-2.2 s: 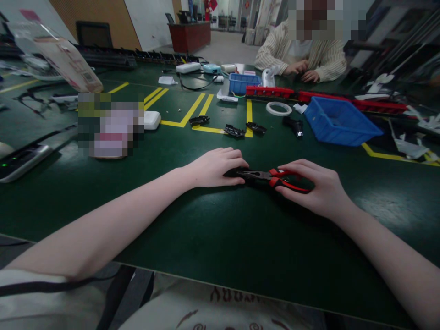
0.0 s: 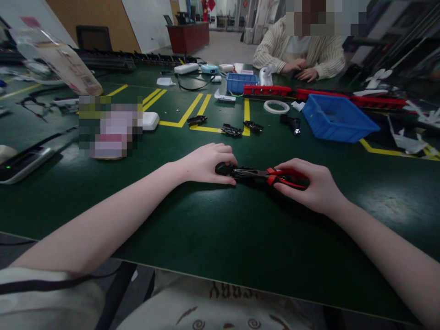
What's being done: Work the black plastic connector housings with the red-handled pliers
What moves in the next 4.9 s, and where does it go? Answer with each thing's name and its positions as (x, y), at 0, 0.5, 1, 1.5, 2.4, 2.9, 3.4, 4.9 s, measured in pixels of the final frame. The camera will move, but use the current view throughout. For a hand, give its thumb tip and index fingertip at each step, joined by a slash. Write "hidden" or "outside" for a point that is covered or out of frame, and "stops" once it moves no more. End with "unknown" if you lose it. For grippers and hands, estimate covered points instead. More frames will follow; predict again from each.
red-handled needle-nose pliers: (274, 177) (275, 175) (280, 171) (277, 175) (271, 178) (275, 177) (276, 170) (281, 172)
black plastic connector housing: (231, 171) (239, 169) (238, 167) (240, 170) (233, 172) stops
left hand: (235, 184)/(236, 168) (247, 175)/(246, 172) (242, 173)/(247, 162) (240, 176)/(243, 163) (236, 187)/(241, 169) (236, 186)/(242, 168) (237, 182)/(239, 169) (239, 188)/(240, 168)
right hand: (276, 186)/(275, 172) (276, 183)/(275, 171) (280, 180)/(279, 168) (277, 184)/(276, 171) (272, 188)/(271, 172) (276, 186)/(275, 169) (278, 181)/(277, 165) (291, 182)/(282, 161)

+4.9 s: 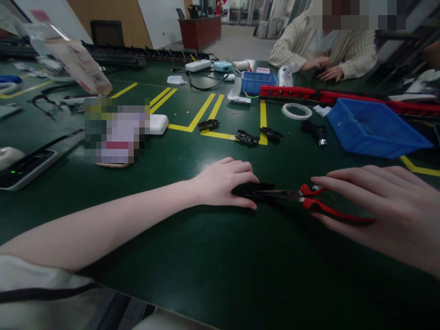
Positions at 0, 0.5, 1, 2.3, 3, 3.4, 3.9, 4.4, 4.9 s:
red-handled needle-nose pliers: (309, 198) (313, 196) (311, 196) (301, 199) (300, 199) (307, 196) (308, 198) stops
left hand: (255, 210)/(257, 184) (256, 205)/(258, 183) (261, 185)/(268, 174) (253, 198)/(265, 184) (255, 192)/(256, 187) (256, 200)/(264, 178) (251, 197)/(263, 182) stops
right hand: (322, 212)/(312, 185) (320, 211)/(314, 186) (311, 209)/(302, 189) (300, 211)/(296, 192) (299, 211)/(296, 192) (308, 209)/(303, 190) (311, 212)/(305, 192) (310, 213)/(304, 193) (312, 212)/(308, 191)

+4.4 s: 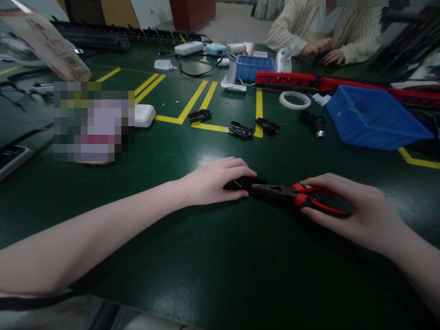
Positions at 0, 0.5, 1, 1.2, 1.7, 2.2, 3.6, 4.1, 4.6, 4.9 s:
red-handled needle-nose pliers: (302, 194) (306, 193) (306, 194) (306, 194) (302, 195) (300, 197) (299, 193) (299, 187) (309, 191) (319, 197)
right hand: (304, 210)/(300, 189) (307, 209)/(304, 187) (310, 209)/(305, 188) (309, 209)/(304, 188) (307, 212)/(302, 190) (305, 213)/(301, 191) (302, 209)/(298, 183) (301, 203)/(298, 176) (305, 200)/(315, 174) (312, 196)/(311, 178)

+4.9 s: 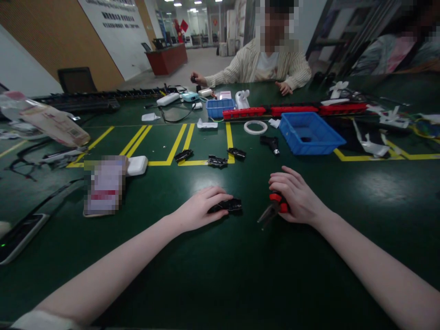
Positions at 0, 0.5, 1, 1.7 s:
red-handled needle-nose pliers: (276, 204) (277, 193) (272, 198) (257, 185)
black plastic connector housing: (226, 206) (229, 204) (229, 205) (226, 195)
left hand: (225, 213)/(234, 199) (229, 209)/(237, 198) (228, 211)/(236, 196) (227, 203)/(231, 188)
right hand: (274, 204)/(267, 191) (270, 205)/(270, 183) (275, 193)/(269, 190) (259, 179)/(258, 185)

